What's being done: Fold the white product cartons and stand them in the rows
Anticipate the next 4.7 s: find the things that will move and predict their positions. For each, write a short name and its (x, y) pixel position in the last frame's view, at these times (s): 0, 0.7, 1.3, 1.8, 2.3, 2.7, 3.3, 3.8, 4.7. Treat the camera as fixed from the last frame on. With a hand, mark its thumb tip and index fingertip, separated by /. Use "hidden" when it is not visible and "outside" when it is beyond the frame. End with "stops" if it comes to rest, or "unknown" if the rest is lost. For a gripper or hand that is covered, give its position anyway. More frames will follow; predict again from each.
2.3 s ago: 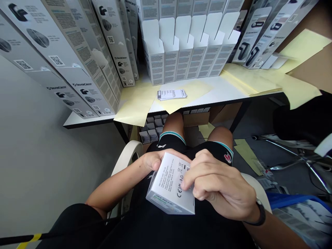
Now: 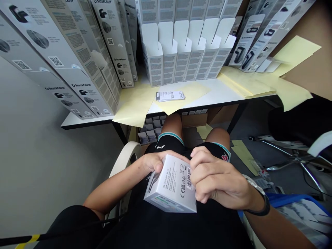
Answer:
white SilverCrest product carton: (171, 185) (171, 184) (172, 184) (171, 183) (171, 183) (187, 168) (219, 109) (241, 65) (224, 64)
left hand: (160, 168)/(193, 168) (160, 168)/(195, 168) (159, 168)/(192, 166) (159, 168)/(190, 165) (159, 169)/(194, 167) (170, 179)/(194, 141) (218, 132)/(214, 88) (237, 85)/(249, 46) (217, 82)/(231, 49)
right hand: (197, 199)/(198, 200) (206, 187)/(202, 185) (193, 187)/(192, 193) (199, 200)/(203, 208) (201, 189)/(194, 187) (205, 184)/(195, 159) (241, 112)/(237, 99) (248, 73)/(256, 62) (230, 68)/(234, 63)

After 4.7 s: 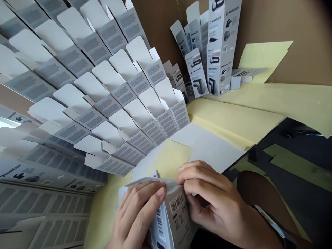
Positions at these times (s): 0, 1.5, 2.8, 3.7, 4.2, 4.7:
white SilverCrest product carton: (169, 211) (170, 193) (170, 193) (170, 196) stops
left hand: (178, 235)/(164, 190) (183, 223)/(165, 175) (182, 223)/(165, 174) (184, 220)/(168, 176) stops
right hand: (187, 190)/(184, 198) (189, 180)/(187, 186) (193, 181)/(195, 183) (188, 183)/(185, 188) (189, 184)/(191, 189) (193, 188)/(194, 191)

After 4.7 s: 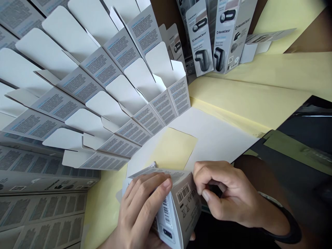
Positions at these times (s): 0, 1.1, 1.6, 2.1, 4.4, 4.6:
white SilverCrest product carton: (175, 204) (175, 204) (175, 205) (174, 205) (163, 183) (173, 173)
left hand: (192, 231)/(170, 180) (192, 229)/(172, 180) (192, 229)/(173, 182) (191, 230)/(171, 182) (168, 211)/(148, 210) (180, 204)/(167, 192)
right hand: (201, 192)/(206, 198) (195, 187)/(187, 181) (196, 186)/(195, 195) (202, 198)/(210, 210) unknown

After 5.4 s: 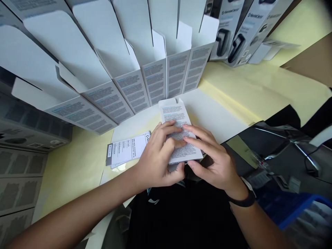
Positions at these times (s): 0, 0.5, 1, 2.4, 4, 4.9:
white SilverCrest product carton: (179, 133) (180, 133) (179, 132) (180, 129) (178, 127) (198, 146)
left hand: (187, 164)/(186, 146) (185, 163)/(186, 146) (185, 164)/(187, 145) (177, 152)/(168, 115) (183, 172)/(169, 117) (179, 208)/(190, 152)

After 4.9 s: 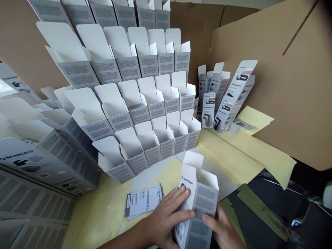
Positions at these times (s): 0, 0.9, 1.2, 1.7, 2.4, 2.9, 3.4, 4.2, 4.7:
white SilverCrest product carton: (197, 206) (86, 136) (89, 134) (88, 142) (94, 144) (93, 150) stops
SilverCrest instruction booklet: (144, 201) (144, 201) (144, 201) (144, 201) (144, 201) (144, 201) (144, 201) (148, 201) (160, 201)
left hand: outside/(192, 211) (185, 216)/(184, 198) (186, 216)/(185, 200) (187, 215)/(185, 201) (185, 216)/(185, 205) (184, 216)/(184, 208) (185, 215)/(183, 213) (154, 217)/(152, 192) (166, 213)/(154, 194)
right hand: (204, 211)/(198, 194) (93, 156)/(93, 128) (101, 150)/(98, 133) (97, 155)/(96, 134) (106, 157)/(101, 123) (132, 173)/(129, 141) (194, 209)/(191, 196) (196, 214)/(189, 201) (171, 210)/(163, 190)

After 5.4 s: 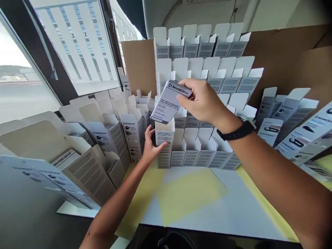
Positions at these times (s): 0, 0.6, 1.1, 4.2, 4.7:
SilverCrest instruction booklet: (170, 102) (170, 98) (171, 99) (164, 125) (164, 125)
left hand: (167, 142)/(151, 125) (165, 139)/(159, 128) (165, 140)/(161, 129) unknown
right hand: (181, 96)/(177, 97) (179, 92)/(181, 91) (180, 91)/(183, 88) unknown

